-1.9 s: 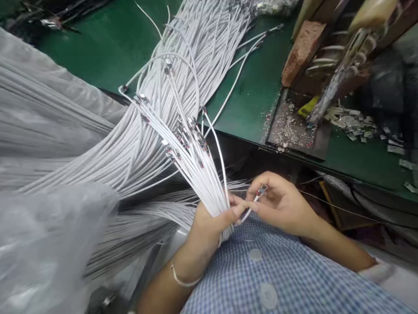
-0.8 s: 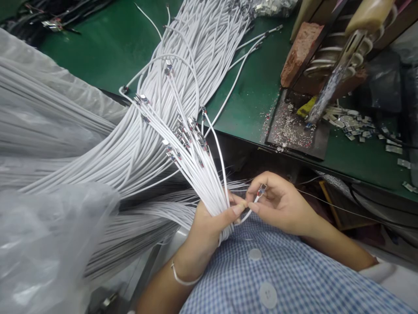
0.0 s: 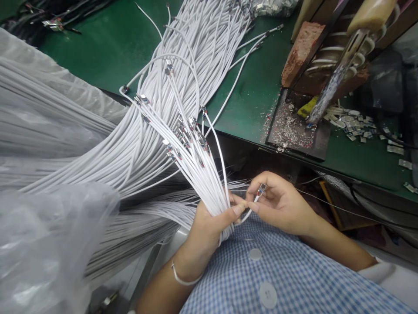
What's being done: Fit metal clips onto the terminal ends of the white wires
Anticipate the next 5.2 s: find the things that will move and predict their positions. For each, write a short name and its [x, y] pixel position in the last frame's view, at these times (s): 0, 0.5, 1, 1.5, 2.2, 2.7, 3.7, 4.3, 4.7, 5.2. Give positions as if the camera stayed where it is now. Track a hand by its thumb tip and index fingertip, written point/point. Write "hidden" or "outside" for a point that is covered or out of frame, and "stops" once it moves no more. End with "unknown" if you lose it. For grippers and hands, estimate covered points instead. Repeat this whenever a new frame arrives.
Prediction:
bundle of white wires with metal ends: [204, 181] [204, 181] [204, 181] [205, 179] [207, 183] [210, 184] [201, 186] stops
left hand: [244, 208]/[241, 205] [245, 208]/[242, 204] [245, 208]/[242, 205] [231, 198]/[232, 193] [236, 204]/[234, 203] [237, 200]/[232, 195] [232, 204]/[232, 201] [225, 209]/[229, 205] [227, 209]/[230, 206] [229, 209]/[231, 205]
right hand: [248, 206]/[252, 198] [250, 205]/[252, 198] [247, 208]/[252, 198] [267, 193]/[267, 195] [219, 176]/[223, 182] [230, 179]/[238, 185] [241, 200]/[247, 202] [243, 203]/[248, 212] stops

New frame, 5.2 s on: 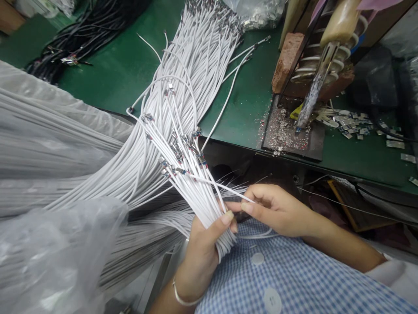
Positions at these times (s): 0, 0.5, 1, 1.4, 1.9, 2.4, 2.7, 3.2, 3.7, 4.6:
bundle of white wires with metal ends: [200, 196] [199, 196] [202, 196] [203, 194] [203, 196] [204, 196] [203, 196] [200, 193] [199, 194] [206, 185]
left hand: [230, 215]/[232, 210] [229, 214]/[230, 210] [230, 212]/[235, 206] [233, 212]/[232, 210] [231, 210]/[230, 212] [233, 212]/[231, 211] [233, 210]/[231, 213] [229, 209]/[228, 207] [231, 208]/[234, 215] [228, 200]/[228, 193]
right hand: [241, 209]/[250, 215] [241, 208]/[249, 215] [252, 201]/[248, 214] [251, 198]/[248, 209] [248, 199]/[247, 209] [246, 200]/[248, 212] [244, 201]/[246, 212] [248, 196]/[249, 212] [239, 219]/[242, 226] [242, 186]/[241, 199]

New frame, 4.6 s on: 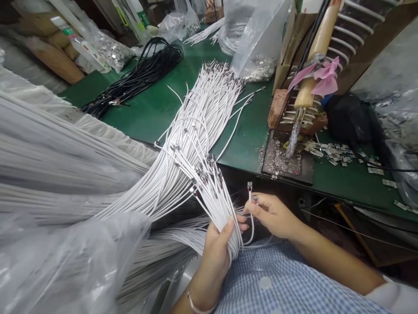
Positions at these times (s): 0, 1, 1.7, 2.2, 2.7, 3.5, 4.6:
bundle of white wires with metal ends: [216, 203] [221, 207] [221, 208] [220, 208] [221, 209] [218, 208] [233, 183]
thin solder wire: [353, 231] [353, 231] [353, 231] [353, 231] [353, 231] [353, 231] [384, 233]
left hand: [235, 217]/[234, 211] [243, 225]/[239, 220] [244, 225]/[239, 219] [242, 224]/[238, 218] [243, 226]/[238, 219] [240, 221]/[239, 218] [259, 197]/[253, 200]
right hand: [247, 204]/[246, 217] [234, 204]/[241, 208] [236, 203]/[242, 209] [237, 205]/[243, 210] [235, 211]/[245, 212] [234, 220]/[247, 217] [328, 192]/[311, 199]

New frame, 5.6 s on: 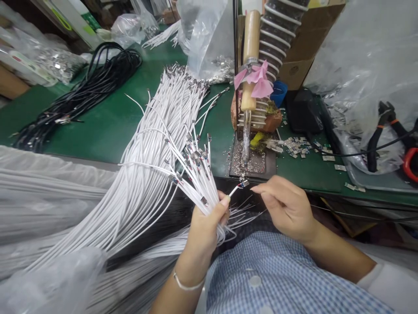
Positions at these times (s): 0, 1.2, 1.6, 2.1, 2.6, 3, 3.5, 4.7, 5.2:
bundle of white wires with metal ends: [204, 188] [203, 172] [209, 182] [211, 193] [213, 206] [208, 202] [207, 197] [208, 198] [210, 175]
thin solder wire: [333, 212] [335, 208] [342, 211] [346, 209] [349, 208] [320, 204] hidden [336, 209] [334, 206]
small metal clip: [244, 183] [247, 171] [265, 175] [289, 182] hidden hidden hidden hidden hidden
small metal clip: hidden hidden hidden hidden hidden hidden [296, 175] [245, 202] [245, 178]
left hand: [227, 198]/[224, 201] [231, 183]/[228, 187] [233, 193]/[231, 196] [240, 206]/[238, 212] [241, 221]/[237, 221] [234, 210]/[233, 213] [232, 207]/[232, 210] [237, 208]/[236, 212] [239, 185]/[239, 187]
right hand: [265, 196]/[255, 196] [258, 180]/[260, 185] [274, 186]/[276, 191] [301, 188]/[302, 191] [252, 211]/[259, 219] [313, 173]/[305, 171] [302, 188]/[299, 176] [261, 197]/[254, 202] [257, 188]/[256, 193]

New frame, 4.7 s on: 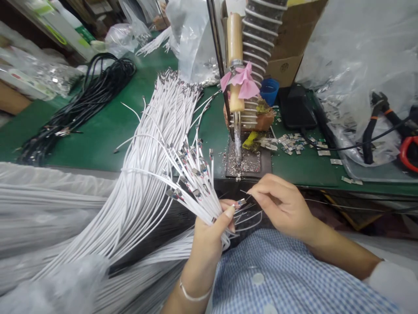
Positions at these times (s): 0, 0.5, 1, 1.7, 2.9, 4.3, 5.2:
bundle of white wires with metal ends: [204, 201] [205, 179] [207, 171] [208, 173] [206, 163] [201, 209] [206, 217]
thin solder wire: [330, 205] [327, 201] [327, 196] [327, 197] [325, 197] [314, 212] [314, 212]
small metal clip: [242, 202] [240, 179] [241, 171] [243, 175] [242, 169] hidden hidden
left hand: [233, 209]/[233, 214] [234, 186]/[234, 189] [236, 178]/[235, 180] [236, 182]/[236, 185] [232, 173]/[235, 171] [211, 215]/[221, 226] [223, 224]/[221, 223]
right hand: [255, 197]/[249, 202] [251, 188]/[250, 194] [253, 180]/[254, 184] [254, 187]/[256, 191] [251, 178]/[255, 181] [235, 235]/[229, 234] [235, 208]/[243, 221]

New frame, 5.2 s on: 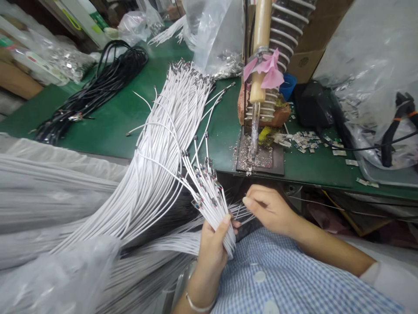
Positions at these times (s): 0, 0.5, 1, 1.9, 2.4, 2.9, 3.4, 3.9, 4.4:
bundle of white wires with metal ends: [214, 208] [217, 215] [218, 216] [217, 215] [225, 216] [221, 216] [217, 214] [218, 217] [211, 214]
left hand: [231, 215]/[228, 215] [236, 223]/[229, 213] [237, 225]/[230, 214] [236, 224]/[230, 211] [243, 227]/[235, 214] [239, 224]/[235, 224] [237, 222]/[232, 223] [240, 226]/[234, 223] [239, 224]/[228, 234]
right hand: [245, 200]/[252, 214] [227, 219]/[239, 214] [230, 211]/[237, 213] [231, 215]/[240, 219] [233, 209]/[240, 208] [236, 204]/[239, 211] [235, 205]/[241, 215] [230, 204]/[242, 213] [229, 210]/[238, 215]

